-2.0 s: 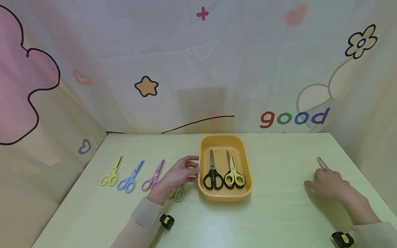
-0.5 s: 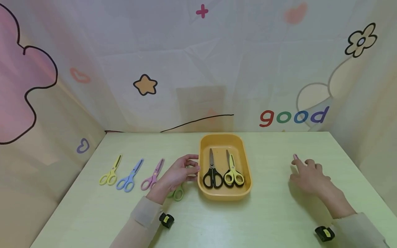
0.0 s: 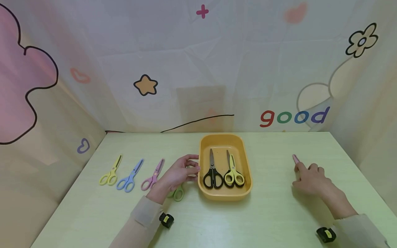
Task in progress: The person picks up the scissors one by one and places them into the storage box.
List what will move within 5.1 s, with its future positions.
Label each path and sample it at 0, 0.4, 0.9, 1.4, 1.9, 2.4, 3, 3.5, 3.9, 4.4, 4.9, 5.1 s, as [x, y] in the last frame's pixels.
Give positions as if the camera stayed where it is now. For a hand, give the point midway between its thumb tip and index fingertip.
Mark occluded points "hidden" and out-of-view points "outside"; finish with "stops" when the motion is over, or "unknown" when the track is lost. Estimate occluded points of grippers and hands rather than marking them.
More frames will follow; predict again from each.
pink scissors: [299, 166] [301, 166] [299, 165] [295, 157] [283, 154] [267, 153] [252, 153] [239, 155] [235, 157] [231, 162] [232, 166] [233, 167]
right hand: [291, 171] [291, 172] [286, 168] [282, 167] [272, 166] [259, 166] [245, 167] [234, 169] [229, 168] [227, 173] stops

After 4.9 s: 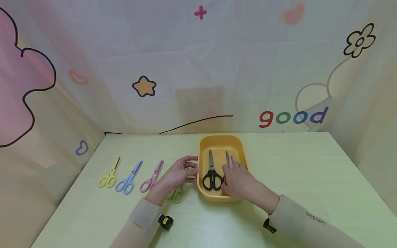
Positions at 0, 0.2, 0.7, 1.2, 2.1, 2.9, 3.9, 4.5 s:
green scissors: [177, 189] [177, 189] [177, 189] [177, 189] [177, 189] [177, 189] [177, 189] [183, 182]
left hand: [201, 162] [202, 162] [202, 161] [202, 161] [202, 162] [201, 162] [193, 176] [190, 189]
right hand: [226, 176] [227, 176] [226, 173] [232, 162] [245, 157] [244, 160] stops

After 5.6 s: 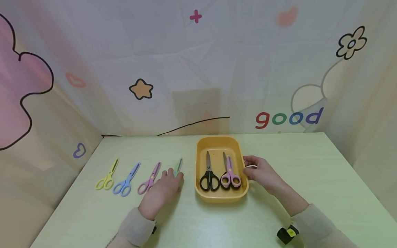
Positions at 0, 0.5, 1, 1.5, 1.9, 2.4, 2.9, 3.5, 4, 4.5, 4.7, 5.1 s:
green scissors: [177, 173] [177, 172] [179, 165] [176, 157] [184, 154] [202, 152] [213, 157] [213, 166] [212, 170] stops
left hand: [183, 179] [184, 178] [186, 172] [185, 165] [193, 162] [208, 164] [218, 169] [216, 175] [216, 174] [218, 171] [218, 169] [207, 161]

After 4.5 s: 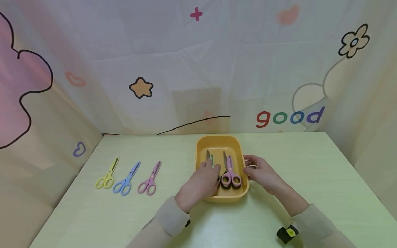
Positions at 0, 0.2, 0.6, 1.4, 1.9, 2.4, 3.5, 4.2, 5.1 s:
pink scissors: [151, 178] [151, 178] [151, 178] [152, 177] [152, 176] [153, 175] [164, 170] stops
left hand: [218, 171] [218, 169] [207, 161] [175, 170] [164, 177] [161, 179] [171, 176] [176, 173] [175, 176]

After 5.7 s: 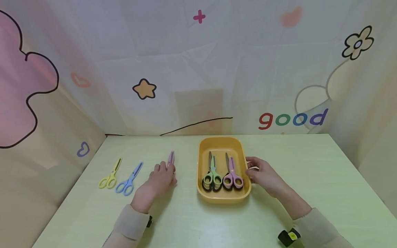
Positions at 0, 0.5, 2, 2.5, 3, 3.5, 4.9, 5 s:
pink scissors: [170, 165] [174, 159] [213, 160] [213, 167] [213, 168] stops
left hand: [179, 172] [185, 167] [220, 168] [220, 173] [219, 175] [219, 171] [167, 171] [165, 171]

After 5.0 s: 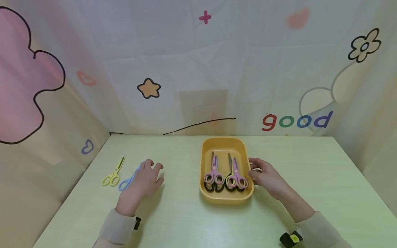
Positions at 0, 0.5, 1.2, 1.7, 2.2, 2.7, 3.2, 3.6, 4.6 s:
blue scissors: [133, 178] [135, 175] [137, 173] [147, 170] [158, 169] [165, 168] [165, 169] [165, 169] [173, 160]
left hand: [167, 171] [155, 173] [152, 175] [157, 174] [165, 173] [175, 175] [177, 174] [177, 175] [184, 167]

